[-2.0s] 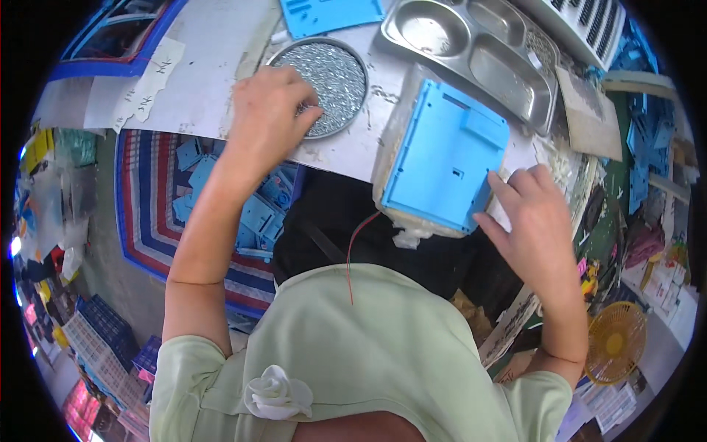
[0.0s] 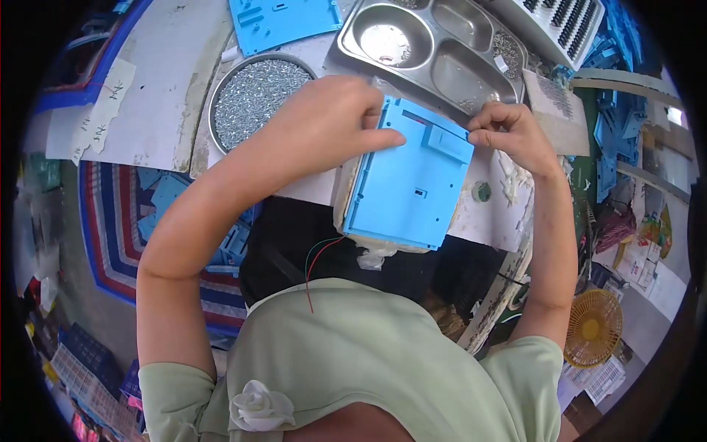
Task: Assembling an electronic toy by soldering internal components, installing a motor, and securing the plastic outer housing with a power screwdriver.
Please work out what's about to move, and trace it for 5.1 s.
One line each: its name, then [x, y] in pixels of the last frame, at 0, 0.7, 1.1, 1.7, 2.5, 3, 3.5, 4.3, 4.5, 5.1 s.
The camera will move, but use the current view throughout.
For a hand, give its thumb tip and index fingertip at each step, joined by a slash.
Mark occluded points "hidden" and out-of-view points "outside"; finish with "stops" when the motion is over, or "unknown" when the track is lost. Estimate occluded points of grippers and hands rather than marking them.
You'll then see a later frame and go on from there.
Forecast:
gray power screwdriver: hidden [600, 18] [600, 18] hidden hidden hidden hidden [586, 239] [585, 253] [546, 323]
left hand: [388, 135]/[357, 124] [253, 106]/[250, 100] [293, 117]/[294, 113] [394, 170]/[378, 175] [353, 196]/[333, 197] [359, 211]/[352, 208] [395, 215]/[401, 205] [302, 123]/[290, 108] [283, 115]/[270, 109] [393, 211]/[388, 208]
right hand: [473, 141]/[470, 132] [289, 89]/[299, 80] [333, 106]/[337, 91] [447, 204]/[462, 202] [445, 205]/[462, 200] [480, 198]/[498, 173] unknown

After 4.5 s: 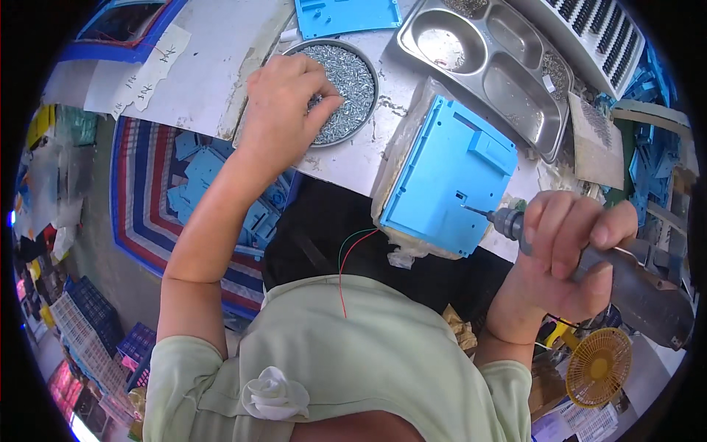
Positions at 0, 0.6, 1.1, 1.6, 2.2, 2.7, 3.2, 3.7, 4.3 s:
gray power screwdriver: [613, 276] [569, 343] [571, 328] [600, 276] [628, 170] [652, 204] [627, 258] [607, 119] [604, 138]
left hand: [336, 101]/[325, 93] [433, 211]/[430, 206] [432, 213]/[435, 205] [430, 217]/[428, 211] [428, 215]/[430, 210] [432, 213]/[441, 206] [429, 185]/[443, 175] [334, 102]/[331, 94] [335, 84]/[327, 83]
right hand: [605, 300]/[598, 232] [507, 329]/[533, 304] [498, 297]/[526, 283] [547, 243]/[559, 233] [590, 148]/[582, 145] [636, 203]/[628, 167] [621, 293]/[616, 228] [548, 68]/[544, 59] [530, 88]/[531, 100]

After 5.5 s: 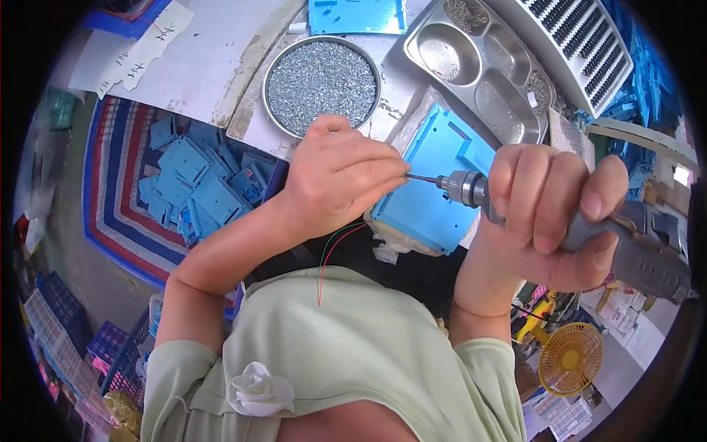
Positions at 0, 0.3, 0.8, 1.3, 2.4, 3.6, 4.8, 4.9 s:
closed blue plastic toy housing: [433, 188] [433, 188] [433, 188] [433, 188] [431, 180] [200, 209] hidden hidden
gray power screwdriver: [602, 234] [569, 233] [515, 238] [554, 265] [592, 278] [625, 251] hidden hidden
left hand: [392, 178]/[399, 172] [338, 148]/[337, 145] [355, 178]/[351, 175] [376, 204]/[380, 190] [432, 190]/[456, 176] [190, 216]/[193, 221] [478, 15]/outside [470, 61]/[500, 36]
right hand: [610, 265]/[591, 211] [525, 233]/[520, 187] [400, 208]/[436, 191] [501, 284]/[493, 221] [573, 246]/[573, 230] [602, 230]/[595, 209] [558, 96]/[503, 57] [552, 86]/[489, 48]

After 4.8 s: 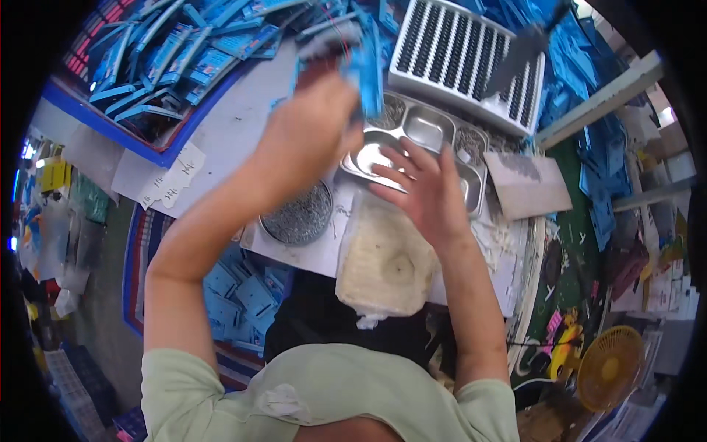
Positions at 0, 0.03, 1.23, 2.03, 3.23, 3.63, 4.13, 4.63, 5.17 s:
open blue toy housing with circuit board: [340, 72] [350, 102] [389, 255] [384, 253] [391, 257] stops
white plastic part: hidden hidden hidden hidden hidden hidden hidden [488, 241] [498, 255]
left hand: [353, 125]/[353, 101] [357, 163]/[363, 135] [375, 311]/[379, 298] [339, 334]/[336, 328] [341, 313]/[346, 304] [338, 310]/[349, 298] [337, 310]/[348, 298] [337, 311]/[345, 299] [427, 190]/[424, 184]
right hand: [438, 145]/[398, 139] [431, 141]/[385, 138] [430, 256]/[436, 251] [352, 310]/[357, 297] [563, 111]/[565, 105] [412, 288]/[408, 278] [402, 298]/[402, 285] [481, 241]/[485, 236] [495, 253]/[504, 241]

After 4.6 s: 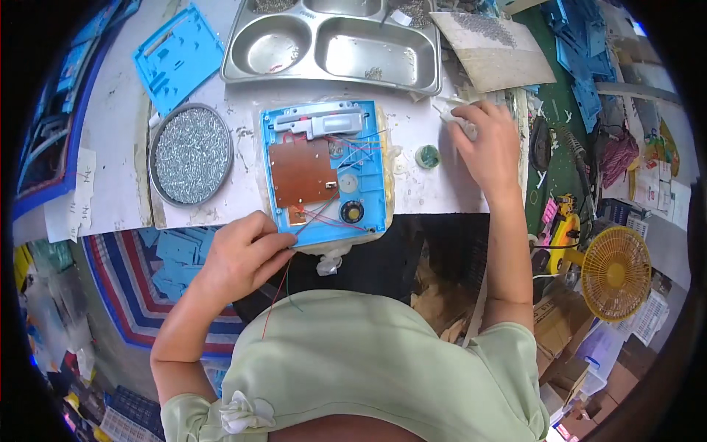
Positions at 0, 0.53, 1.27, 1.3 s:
white plastic part: [464, 126] [482, 144] [390, 172] [386, 176]
left hand: [286, 256]/[289, 240] [367, 71]/[361, 64] [326, 141]/[327, 131] [323, 152]/[322, 142]
right hand: [454, 126]/[459, 119] [478, 142]/[487, 125] [381, 186]/[387, 143] [376, 193]/[381, 150]

